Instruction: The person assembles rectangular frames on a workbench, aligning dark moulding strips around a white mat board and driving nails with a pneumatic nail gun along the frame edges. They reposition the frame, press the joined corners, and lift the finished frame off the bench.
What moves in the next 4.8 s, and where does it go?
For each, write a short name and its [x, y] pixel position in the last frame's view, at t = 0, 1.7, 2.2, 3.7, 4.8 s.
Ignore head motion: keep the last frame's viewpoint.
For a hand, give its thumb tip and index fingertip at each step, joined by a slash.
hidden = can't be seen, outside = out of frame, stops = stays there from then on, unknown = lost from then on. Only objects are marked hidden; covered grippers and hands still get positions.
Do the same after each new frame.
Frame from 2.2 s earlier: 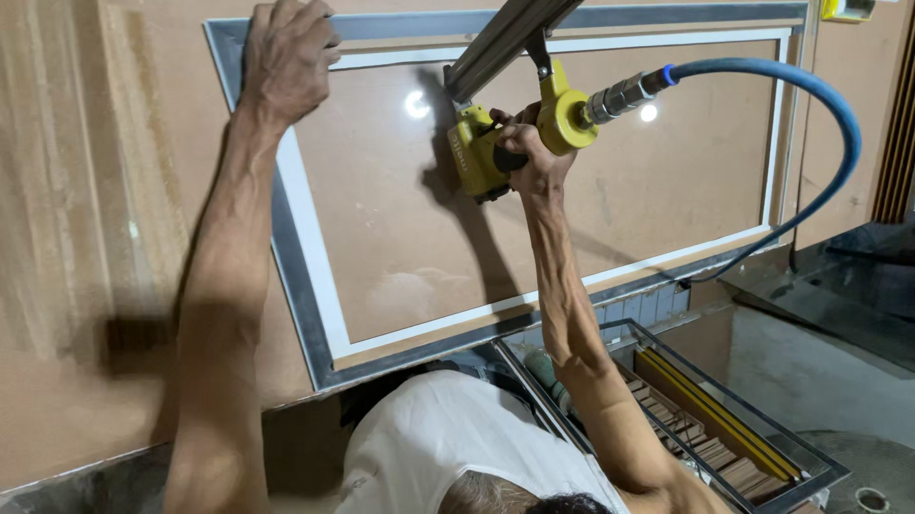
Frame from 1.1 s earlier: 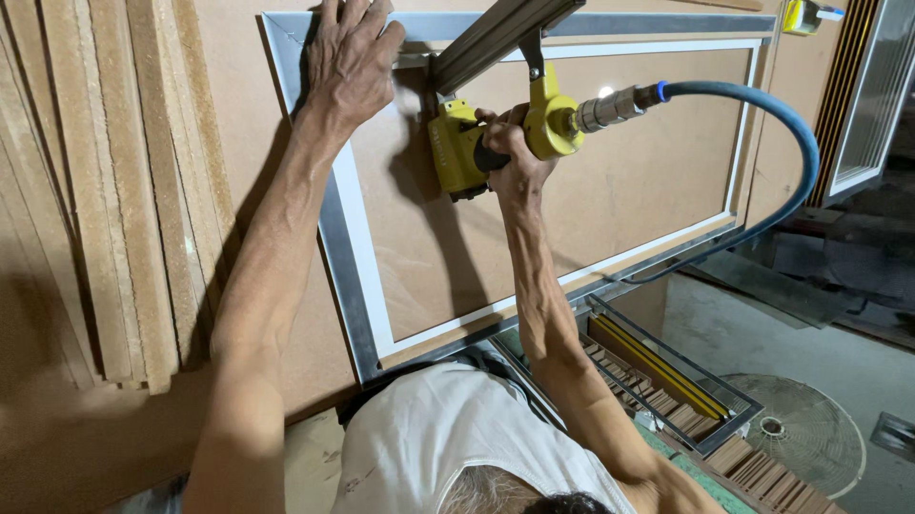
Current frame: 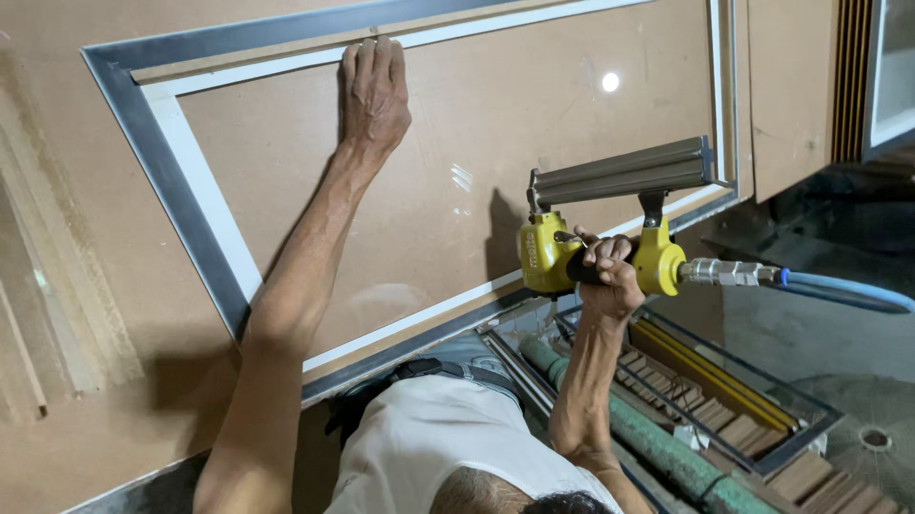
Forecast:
yellow pneumatic nail gun: [603, 228] [583, 92] [588, 92] [439, 81] [233, 56]
short wooden strip: hidden [128, 284] [200, 228] [238, 245] [238, 237]
left hand: [389, 86]/[394, 48] [108, 242]/[50, 220] [219, 260]/[204, 253] [228, 248]/[201, 242] [239, 259]/[218, 254]
right hand: [608, 267]/[617, 271] [609, 117]/[614, 100] [612, 114]/[617, 95] [475, 103]/[469, 83] [270, 80]/[268, 66]

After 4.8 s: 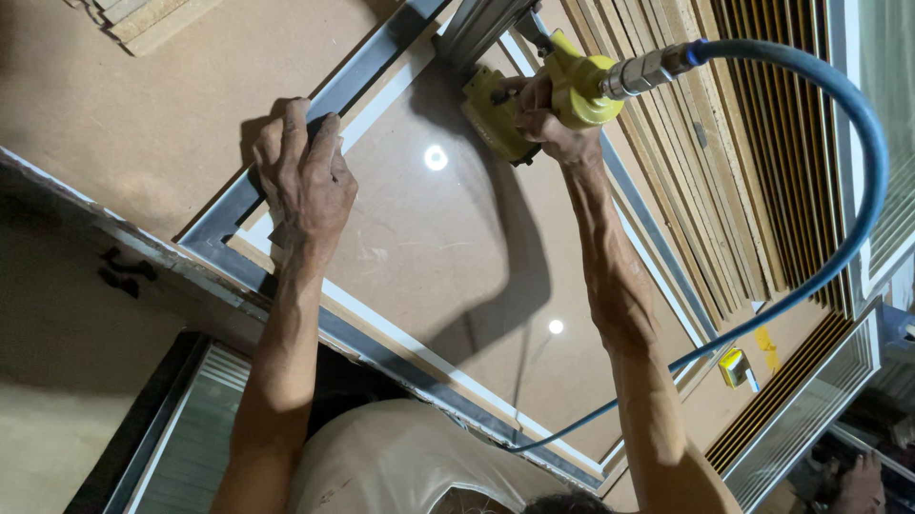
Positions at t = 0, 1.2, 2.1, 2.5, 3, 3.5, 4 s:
yellow pneumatic nail gun: [529, 79] [465, 131] [347, 237] [354, 235] [576, 354] [668, 488] [689, 492]
dark-edged glass frame with white border: [493, 243] [493, 243] [493, 243] [493, 243] [495, 262] [517, 302] [496, 260]
short wooden strip: [350, 131] [347, 130] [365, 91] [367, 93] [348, 92] hidden hidden
left hand: [335, 143]/[332, 122] [341, 140]/[336, 117] [281, 181]/[282, 178] [279, 186]/[279, 181] [242, 205]/[259, 177] [292, 289]/[285, 286] [368, 353]/[363, 358]
right hand: [523, 112]/[535, 107] [479, 173]/[489, 167] [398, 252]/[411, 243] [400, 253]/[414, 247] [560, 367]/[568, 360] [671, 509]/[665, 507] [658, 336]/[660, 323]

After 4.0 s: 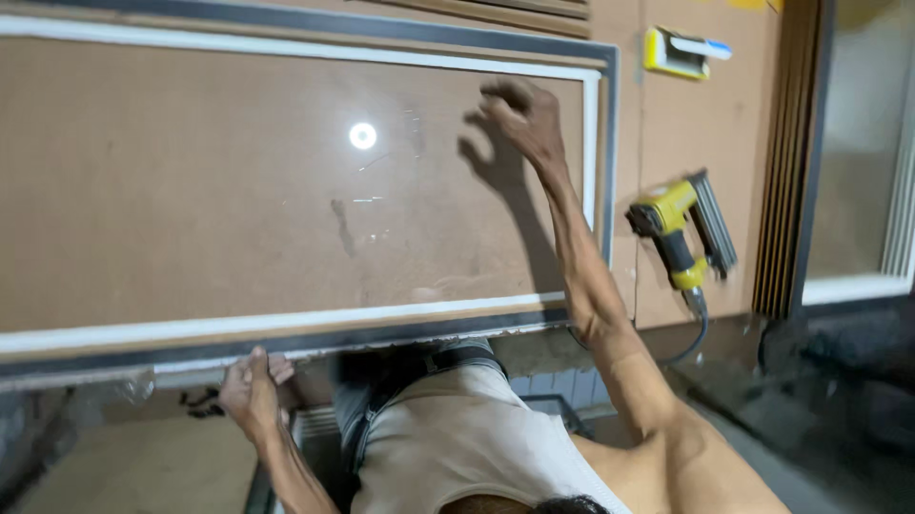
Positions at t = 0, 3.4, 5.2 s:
left hand: [260, 351]/[264, 358] outside outside
right hand: [491, 103]/[489, 88] outside outside

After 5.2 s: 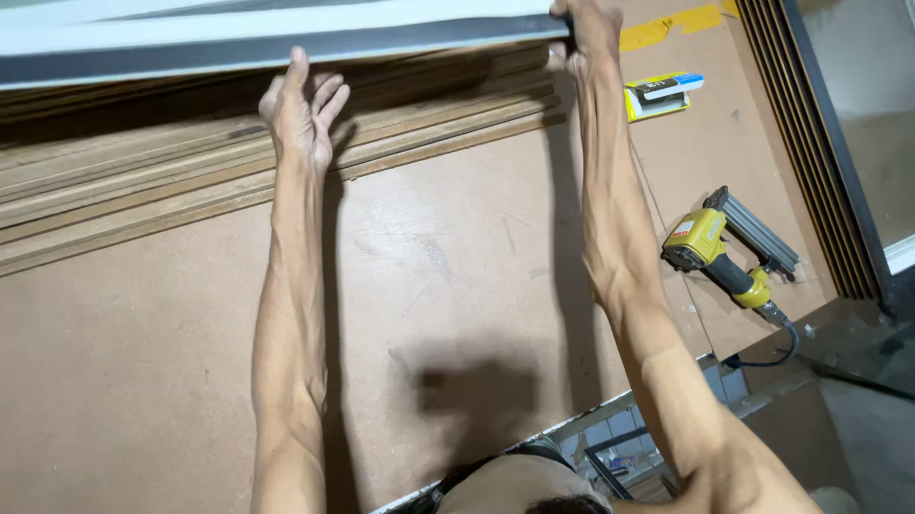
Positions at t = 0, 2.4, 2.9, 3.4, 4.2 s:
dark-edged glass frame with white border: [329, 29] [343, 348] [350, 339] stops
long wooden strip: [272, 193] [272, 193] [307, 199] [309, 187] [319, 193]
right hand: outside [457, 450]/[441, 437] [433, 193]/[430, 182] unknown

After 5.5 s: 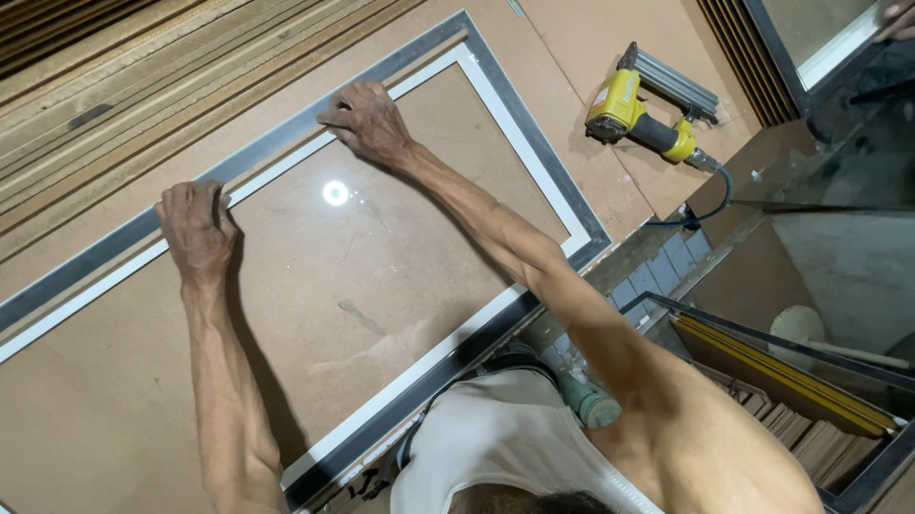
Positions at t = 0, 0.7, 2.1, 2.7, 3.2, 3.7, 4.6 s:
yellow pneumatic nail gun: [650, 111] [650, 111] [470, 91] [467, 88] [463, 97] [394, 139] [392, 137]
long wooden strip: [236, 181] [240, 181] [236, 184] [242, 183] [242, 183] [212, 199] [229, 196]
left hand: [224, 189]/[219, 183] [353, 118]/[347, 108] [371, 106]/[367, 93] [374, 104]/[372, 93] [372, 102]/[371, 93] [318, 159]/[302, 142] [317, 140]/[315, 139]
right hand: [312, 124]/[301, 113] [503, 95]/[507, 79] [475, 98]/[483, 88] [470, 92]/[478, 83] [467, 107]/[474, 95] [395, 150]/[400, 140] [395, 152]/[399, 140]

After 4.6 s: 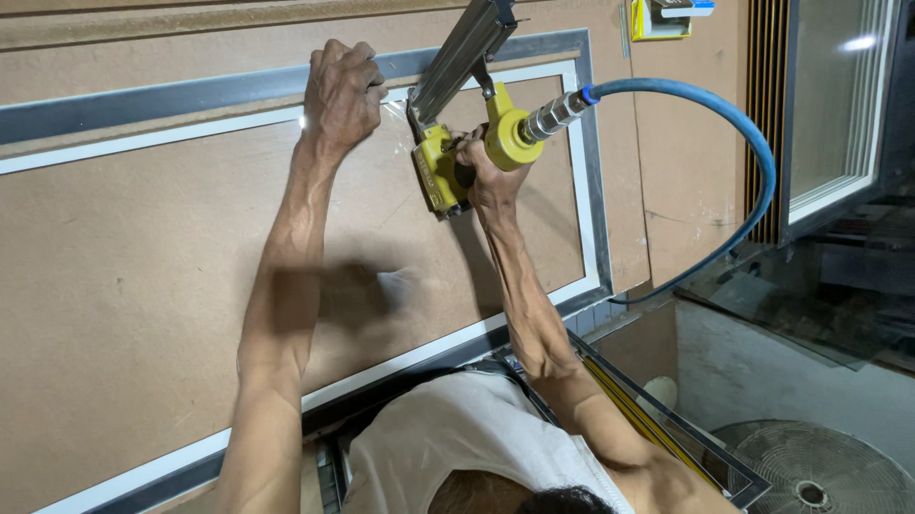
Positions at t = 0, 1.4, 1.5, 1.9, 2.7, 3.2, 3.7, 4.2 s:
yellow pneumatic nail gun: [472, 126] [347, 149] [348, 149] [314, 167] [47, 199] [75, 204] [23, 197] outside
long wooden strip: [272, 106] [215, 104] [216, 103] [206, 90] [207, 97] [205, 98] [219, 80] [219, 80]
left hand: [378, 85]/[377, 83] [267, 92]/[266, 93] [265, 92]/[264, 94] [216, 88]/[208, 80] outside outside outside outside
right hand: [471, 142]/[480, 133] [362, 156]/[371, 145] [362, 155]/[371, 143] [327, 175]/[341, 164] [82, 188]/[89, 183] [111, 194]/[119, 194] [62, 183]/[72, 175] outside

